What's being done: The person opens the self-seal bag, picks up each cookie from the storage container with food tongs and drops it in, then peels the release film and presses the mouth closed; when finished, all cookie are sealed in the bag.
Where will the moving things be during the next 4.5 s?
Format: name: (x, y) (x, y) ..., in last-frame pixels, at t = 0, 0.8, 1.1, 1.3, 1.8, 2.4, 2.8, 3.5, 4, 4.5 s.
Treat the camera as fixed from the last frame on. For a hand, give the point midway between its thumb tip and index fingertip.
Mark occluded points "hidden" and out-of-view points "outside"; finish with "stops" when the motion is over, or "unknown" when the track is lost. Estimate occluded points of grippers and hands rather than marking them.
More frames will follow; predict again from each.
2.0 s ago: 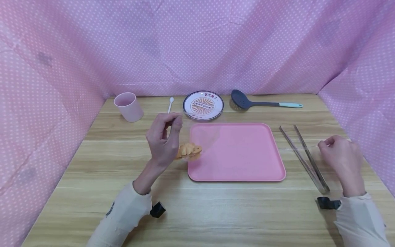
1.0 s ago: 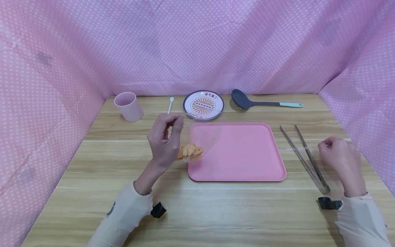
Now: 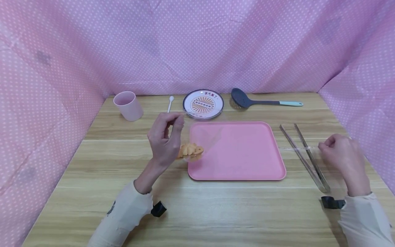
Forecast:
clear self-seal bag of cookies: (193, 139) (193, 140) (195, 139) (198, 139) (201, 140) (202, 140) (206, 139) (211, 139) (213, 138) (215, 138)
left hand: (180, 117) (180, 117) (183, 117) (186, 116) (190, 117) (186, 117) (179, 113) (178, 113) (179, 112) (181, 112)
right hand: (327, 146) (324, 139) (287, 134) (262, 137) (230, 133) (228, 131) (240, 129) (248, 125) (251, 121) (253, 118)

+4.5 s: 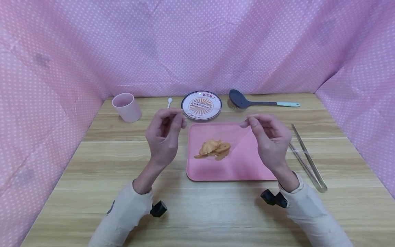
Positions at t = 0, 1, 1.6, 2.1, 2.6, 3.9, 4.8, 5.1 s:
clear self-seal bag of cookies: (212, 139) (214, 138) (213, 139) (216, 139) (215, 140) (204, 144) (211, 147) (209, 146)
left hand: (179, 113) (179, 114) (176, 119) (185, 120) (183, 116) (202, 122) (211, 131) (206, 129)
right hand: (250, 118) (251, 121) (251, 128) (246, 126) (250, 123) (220, 127) (215, 137) (216, 138)

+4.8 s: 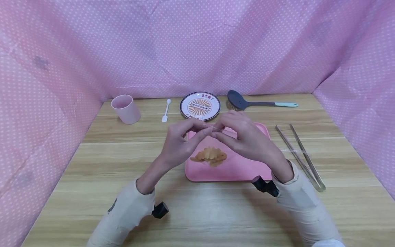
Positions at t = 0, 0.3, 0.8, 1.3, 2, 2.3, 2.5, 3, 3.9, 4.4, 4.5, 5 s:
clear self-seal bag of cookies: (209, 147) (206, 146) (204, 146) (203, 147) (203, 147) (202, 147) (203, 148) (202, 147) (203, 144) (203, 142) (203, 142) (193, 143)
left hand: (208, 131) (204, 129) (200, 128) (197, 128) (197, 130) (195, 130) (195, 130) (190, 127) (184, 126) (180, 126) (179, 126) (167, 127)
right hand: (212, 137) (214, 138) (217, 140) (220, 142) (223, 146) (226, 148) (228, 147) (229, 145) (232, 141) (232, 136) (232, 135) (220, 138)

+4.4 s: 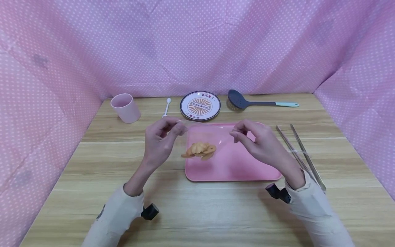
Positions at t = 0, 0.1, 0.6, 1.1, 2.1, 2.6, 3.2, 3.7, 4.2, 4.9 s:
clear self-seal bag of cookies: (203, 142) (203, 142) (193, 143) (174, 147) (161, 159) (162, 155) (164, 151) stops
left hand: (180, 125) (179, 125) (167, 127) (148, 132) (131, 145) (134, 140) (140, 130) (144, 127) (148, 128) (149, 128)
right hand: (233, 136) (232, 135) (221, 138) (202, 142) (185, 155) (182, 143) (182, 133) stops

